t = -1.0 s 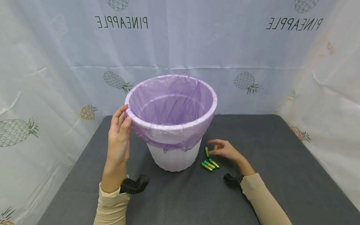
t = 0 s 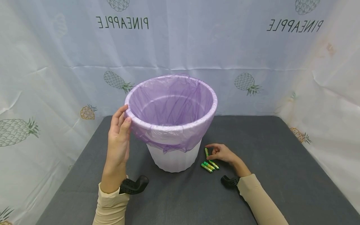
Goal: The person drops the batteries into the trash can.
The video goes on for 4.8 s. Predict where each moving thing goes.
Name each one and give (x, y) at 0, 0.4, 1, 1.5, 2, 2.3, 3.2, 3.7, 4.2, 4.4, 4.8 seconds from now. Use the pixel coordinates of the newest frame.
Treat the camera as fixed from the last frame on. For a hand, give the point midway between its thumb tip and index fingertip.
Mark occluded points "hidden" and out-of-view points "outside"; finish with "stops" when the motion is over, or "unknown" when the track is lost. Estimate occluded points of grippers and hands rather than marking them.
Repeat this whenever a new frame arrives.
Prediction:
green and yellow battery: (206, 153) (207, 152) (207, 151) (208, 150) (211, 147) (213, 144) (217, 138) (220, 133) (222, 131) (222, 130) (223, 126)
right hand: (207, 154) (208, 154) (207, 153) (209, 152) (211, 150) (213, 147) (218, 139) (221, 136) (223, 134) (224, 133) (224, 129)

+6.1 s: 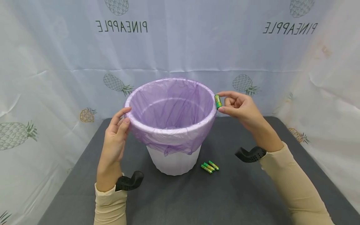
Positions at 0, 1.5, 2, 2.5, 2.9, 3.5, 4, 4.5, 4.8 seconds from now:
right hand: (219, 103) (220, 104) (221, 122) (221, 133) (221, 139) (217, 149) (214, 159) (215, 166) (215, 163)

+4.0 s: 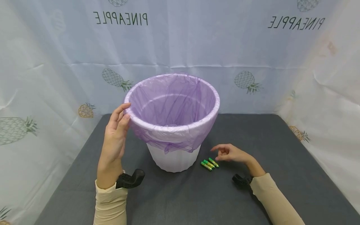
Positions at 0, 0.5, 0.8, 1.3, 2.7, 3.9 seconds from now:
green and yellow battery: (213, 162) (213, 162) (212, 159) (212, 157) (219, 147) (225, 134)
right hand: (215, 157) (215, 164) (216, 161) (216, 160) (223, 149) (230, 136)

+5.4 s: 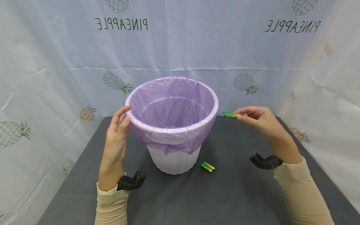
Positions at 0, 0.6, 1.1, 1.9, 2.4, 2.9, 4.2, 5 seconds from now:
green and yellow battery: (232, 115) (227, 106) (213, 101) hidden hidden hidden hidden hidden
right hand: (238, 117) (233, 109) (220, 103) (222, 103) (226, 120) (220, 133) (214, 158) (213, 168)

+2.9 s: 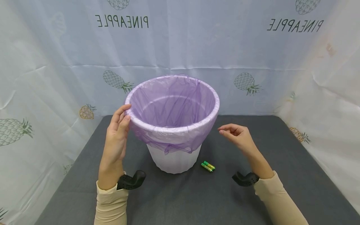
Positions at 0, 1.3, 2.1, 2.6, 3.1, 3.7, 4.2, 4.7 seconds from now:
green and yellow battery: (209, 165) (209, 165) (209, 165) (209, 162) (209, 161) (209, 160) (210, 159) (212, 156)
right hand: (221, 133) (214, 157) (213, 168) (214, 165) (214, 166) (213, 164) (214, 163) (216, 159)

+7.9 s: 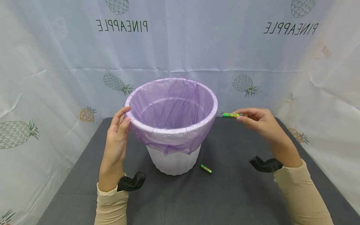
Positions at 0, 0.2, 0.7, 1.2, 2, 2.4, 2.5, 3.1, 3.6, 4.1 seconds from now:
green and yellow battery: (231, 115) (231, 113) (230, 108) (222, 105) (212, 102) (204, 115) hidden hidden hidden hidden
right hand: (237, 119) (238, 116) (237, 112) (228, 107) (218, 104) (217, 101) (218, 102) (223, 116) (221, 128) (217, 139)

